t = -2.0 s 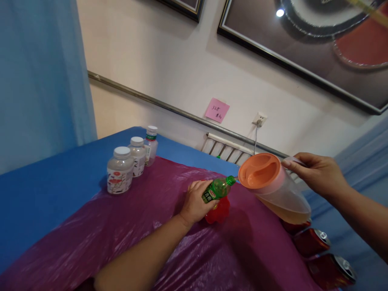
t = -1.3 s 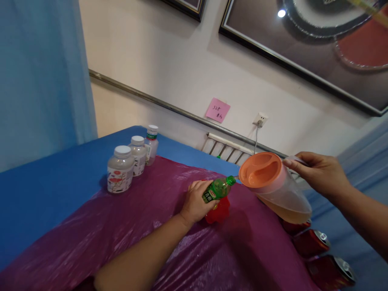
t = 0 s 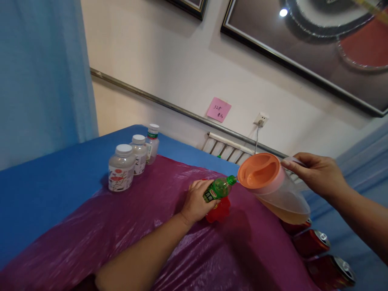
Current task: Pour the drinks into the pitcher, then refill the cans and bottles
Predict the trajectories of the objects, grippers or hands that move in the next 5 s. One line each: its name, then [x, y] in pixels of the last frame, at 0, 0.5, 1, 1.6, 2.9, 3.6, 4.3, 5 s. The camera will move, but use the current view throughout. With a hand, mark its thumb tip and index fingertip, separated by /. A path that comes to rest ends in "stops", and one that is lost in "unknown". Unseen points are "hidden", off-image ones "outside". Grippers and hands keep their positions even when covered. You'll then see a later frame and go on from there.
green plastic bottle: [218, 190] [217, 190] [215, 187] [215, 184] [241, 212] [296, 255] [287, 195] [284, 193]
clear pitcher with orange lid: [275, 188] [270, 190] [263, 203] [262, 208] stops
left hand: [216, 202]/[216, 183] [216, 202]/[216, 183] [216, 194]/[210, 178] [216, 190]/[207, 175] [234, 224]/[230, 194] [234, 224]/[234, 207] [227, 229]/[228, 218] unknown
right hand: [280, 161]/[288, 170] [279, 165]/[285, 173] [293, 194]/[292, 208] [292, 208]/[288, 220] [225, 234]/[236, 207] [277, 267]/[287, 251] [278, 197]/[283, 197] [275, 197]/[279, 197]

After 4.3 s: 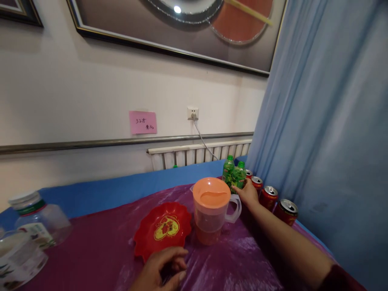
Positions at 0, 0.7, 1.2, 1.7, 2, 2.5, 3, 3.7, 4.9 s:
clear bottle with red and white label: [5, 281] [5, 281] [5, 281] [5, 281] [5, 281] [5, 281] outside [145, 223] [149, 237]
white bottle cap: outside outside outside outside outside outside outside [157, 212] [166, 235]
right hand: [235, 183]/[239, 180] [233, 184]/[237, 182] [256, 235]/[252, 227] outside outside outside outside outside [162, 245]/[162, 233]

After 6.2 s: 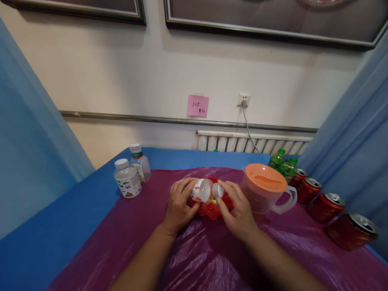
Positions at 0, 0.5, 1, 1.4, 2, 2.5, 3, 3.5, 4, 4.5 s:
clear bottle with red and white label: [201, 190] [202, 192] [203, 192] [202, 191] [201, 191] [179, 178] [158, 178] [156, 175] [162, 165] [192, 167]
white bottle cap: [218, 191] [220, 192] [220, 192] [220, 192] [219, 192] [221, 191] [174, 203] [169, 198] stops
left hand: [199, 198]/[198, 182] [199, 199]/[199, 182] [200, 199]/[200, 182] [198, 200]/[199, 182] [199, 200]/[199, 182] [185, 184]/[171, 171] [168, 181]/[144, 172] [167, 179]/[148, 172] [173, 170]/[161, 165] [200, 171]/[189, 162]
right hand: [221, 199]/[218, 182] [220, 198]/[219, 183] [220, 197]/[219, 183] [221, 199]/[217, 185] [220, 197]/[218, 182] [218, 195]/[218, 185] [170, 206]/[175, 203] [172, 214]/[172, 209] outside/[162, 275] outside/[163, 269]

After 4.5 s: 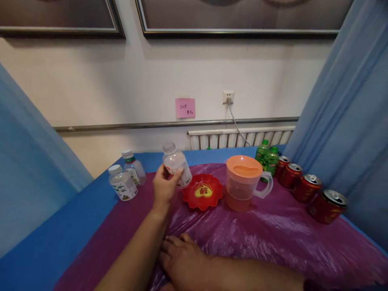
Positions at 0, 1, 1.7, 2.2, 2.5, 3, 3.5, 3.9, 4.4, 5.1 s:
clear pitcher with orange lid: [242, 184] [239, 181] [229, 175] [226, 173] [226, 171] stops
clear bottle with red and white label: [177, 167] [197, 182] [198, 184] stops
left hand: [182, 169]/[174, 163] [200, 189]/[193, 177] [201, 193]/[194, 180] [202, 193]/[195, 180] [203, 194]/[196, 181] stops
right hand: outside/[157, 258] [263, 175]/[262, 184] [243, 155]/[251, 163] [231, 152]/[242, 157] [229, 152]/[242, 155] [228, 152]/[244, 154] [232, 150]/[244, 151] stops

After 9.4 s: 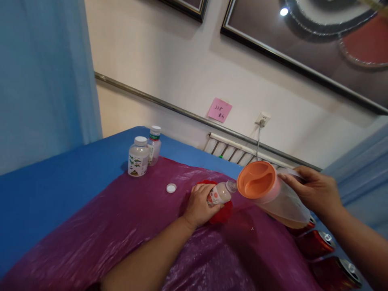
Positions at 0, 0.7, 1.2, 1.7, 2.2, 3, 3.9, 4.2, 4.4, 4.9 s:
clear pitcher with orange lid: [273, 194] [273, 194] [272, 194] [270, 194] [262, 200] [263, 208] stops
clear bottle with red and white label: [219, 194] [220, 194] [220, 195] [220, 194] [218, 189] [216, 187] [214, 187] [214, 187] [212, 186] [215, 184]
white bottle cap: [172, 188] [172, 188] [172, 188] [172, 188] [172, 188] [172, 188] [172, 188] [179, 191] [189, 195] [211, 204]
left hand: [220, 207]/[218, 188] [221, 206]/[219, 188] [221, 206]/[219, 188] [220, 207]/[218, 188] [217, 198]/[213, 182] [217, 193]/[208, 178] unknown
right hand: [280, 175]/[288, 182] [280, 176]/[289, 183] [278, 175]/[288, 183] [277, 176]/[285, 181] [288, 184]/[290, 197] [298, 212]/[290, 220] unknown

